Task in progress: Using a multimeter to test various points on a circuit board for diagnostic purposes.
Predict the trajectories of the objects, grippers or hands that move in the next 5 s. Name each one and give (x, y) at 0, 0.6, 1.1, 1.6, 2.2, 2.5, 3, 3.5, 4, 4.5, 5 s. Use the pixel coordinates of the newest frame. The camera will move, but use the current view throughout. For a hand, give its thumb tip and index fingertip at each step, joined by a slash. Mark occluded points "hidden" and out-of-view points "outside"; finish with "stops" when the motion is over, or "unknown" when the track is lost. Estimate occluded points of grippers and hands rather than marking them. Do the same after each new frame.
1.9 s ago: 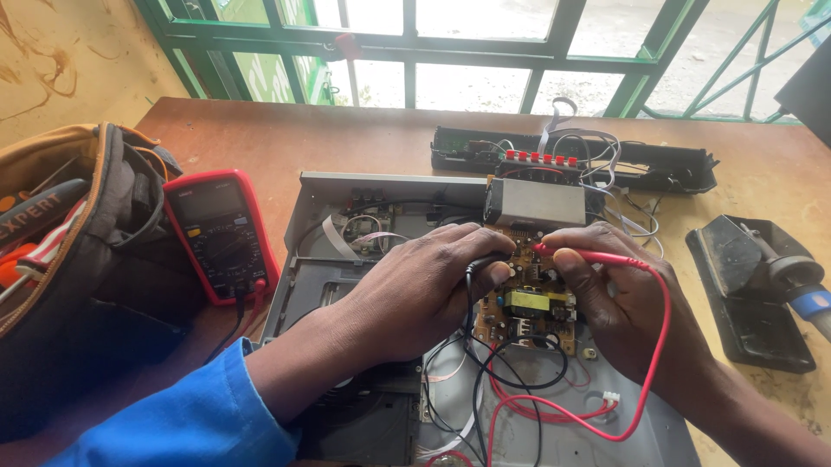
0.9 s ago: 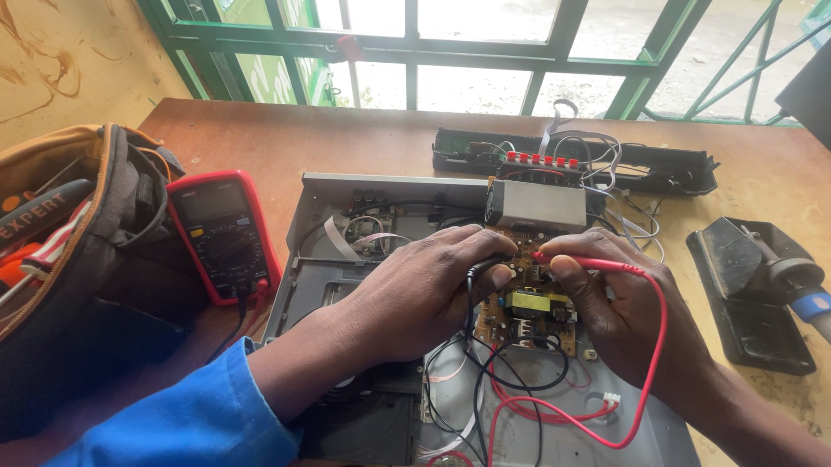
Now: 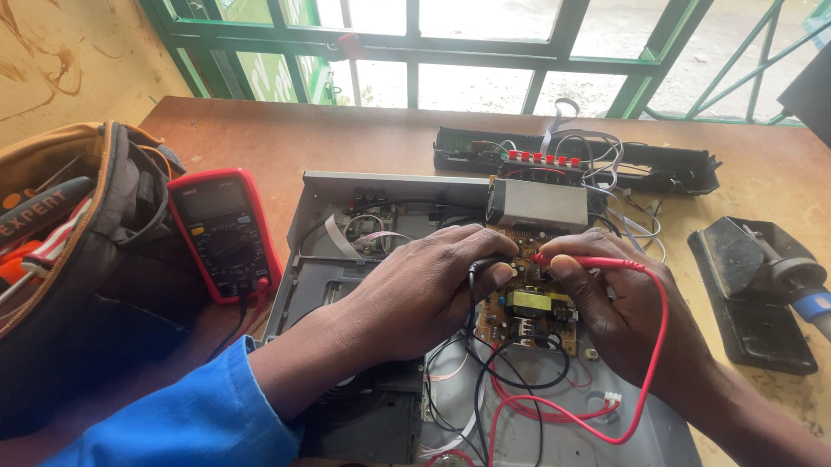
left hand: (509, 270)/(511, 260) (510, 272)/(509, 266) (509, 269)/(513, 263) (510, 270)/(515, 263) (507, 258)/(508, 256) (506, 259)/(503, 259) (505, 263)/(501, 264) (506, 261)/(502, 264) (507, 255)/(510, 249) (475, 291)/(499, 257) (458, 270)/(494, 261)

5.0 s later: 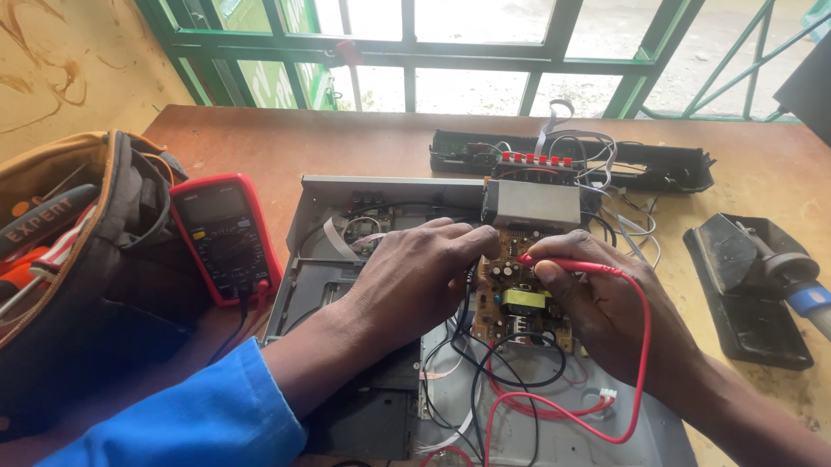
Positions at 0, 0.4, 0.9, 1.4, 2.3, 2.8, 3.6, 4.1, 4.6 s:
red multimeter probe: (575, 265) (574, 266) (580, 259) (560, 266) (557, 270) (555, 270) (555, 271) (557, 270) (565, 259)
black multimeter probe: (473, 267) (474, 271) (461, 247) (462, 243) (464, 245) (467, 250) stops
left hand: (451, 269)/(486, 260) (467, 260)/(487, 260) (489, 243)/(496, 244) (488, 247)/(478, 252) (492, 251)/(479, 255) (488, 258)/(480, 258) (484, 257)/(478, 259) (485, 258)/(477, 261) (492, 254)/(489, 252)
right hand: (545, 268)/(530, 262) (543, 269)/(530, 263) (550, 263)/(538, 256) (542, 274)/(521, 256) (537, 277)/(515, 258) (536, 278)/(514, 259) (536, 281)/(515, 263) (537, 280)/(518, 263) (546, 262)/(524, 243)

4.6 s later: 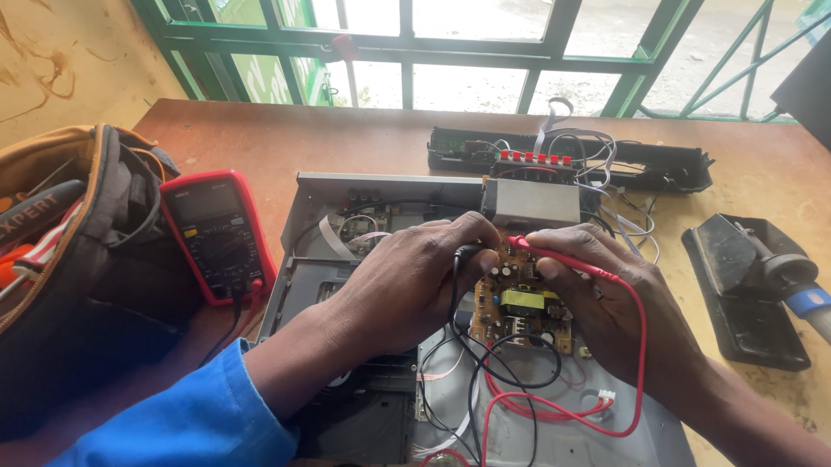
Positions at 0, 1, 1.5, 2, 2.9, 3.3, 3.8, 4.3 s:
red multimeter probe: (566, 259) (561, 262) (561, 263) (570, 264) (565, 265) (564, 265) (595, 250) (620, 241)
black multimeter probe: (467, 250) (468, 249) (467, 249) (469, 253) (469, 253) (469, 253) (483, 275) (479, 267)
left hand: (492, 254)/(489, 253) (493, 253)/(487, 254) (490, 252)/(486, 252) (493, 258)/(487, 258) (493, 258)/(486, 259) (493, 258)/(486, 259) (461, 276)/(492, 262) (462, 268)/(487, 253)
right hand: (547, 263)/(525, 243) (544, 268)/(518, 243) (543, 267)/(517, 247) (551, 270)/(534, 260) (547, 271)/(527, 261) (546, 272)/(528, 258) (577, 250)/(555, 247) (601, 235)/(581, 241)

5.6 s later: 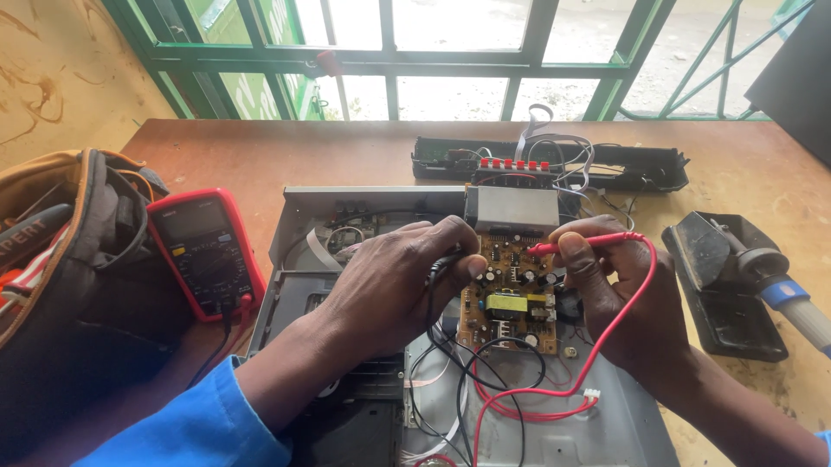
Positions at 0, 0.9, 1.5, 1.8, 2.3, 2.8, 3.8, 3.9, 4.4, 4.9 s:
red multimeter probe: (587, 241) (576, 247) (573, 246) (571, 249) (564, 254) stops
black multimeter probe: (445, 262) (458, 275) (457, 274) (456, 275) (455, 276) (455, 276) (463, 278) (463, 278) (469, 283) (476, 291)
left hand: (481, 263)/(467, 257) (483, 282)/(476, 273) (481, 280)/(473, 272) (479, 280)/(472, 272) (480, 281)/(472, 271) (478, 283)/(471, 273) (487, 285)/(489, 275) (489, 285)/(491, 274) (491, 289)/(494, 275) (491, 293)/(502, 275)
right hand: (566, 238)/(552, 249) (552, 246)/(543, 254) (550, 247)/(536, 254) (547, 251)/(537, 254) (542, 257)/(532, 253) (547, 251)/(536, 250) (544, 250)/(535, 251) stops

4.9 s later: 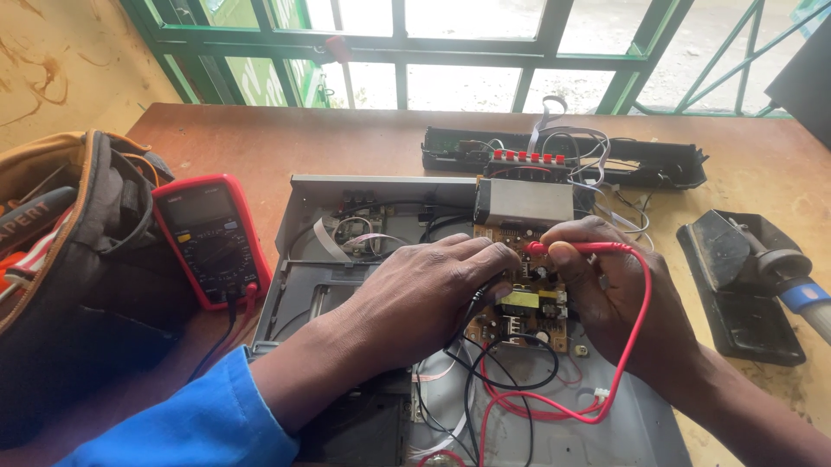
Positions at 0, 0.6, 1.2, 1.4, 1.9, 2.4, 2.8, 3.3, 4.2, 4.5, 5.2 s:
red multimeter probe: (582, 248) (582, 248) (604, 237) (606, 239) (612, 239) (583, 250) (595, 244) (588, 242) (582, 256) stops
black multimeter probe: (490, 285) (492, 284) (475, 262) (473, 263) (473, 265) (468, 258) (469, 257) stops
left hand: (505, 288)/(517, 270) (507, 286)/(516, 271) (504, 269)/(490, 262) (504, 270)/(488, 264) (503, 273)/(490, 269) (492, 261)/(488, 259) (485, 259)/(491, 252) (487, 255)/(497, 243) (492, 262)/(499, 233) stops
right hand: (557, 249)/(546, 251) (558, 247)/(545, 253) (589, 235)/(571, 241) (591, 234)/(575, 249) (599, 235)/(583, 249) (558, 249)/(549, 249) (575, 240)/(561, 238) (570, 239)/(557, 241) (561, 251)/(545, 240) (559, 253)/(542, 240) (549, 254)/(538, 243)

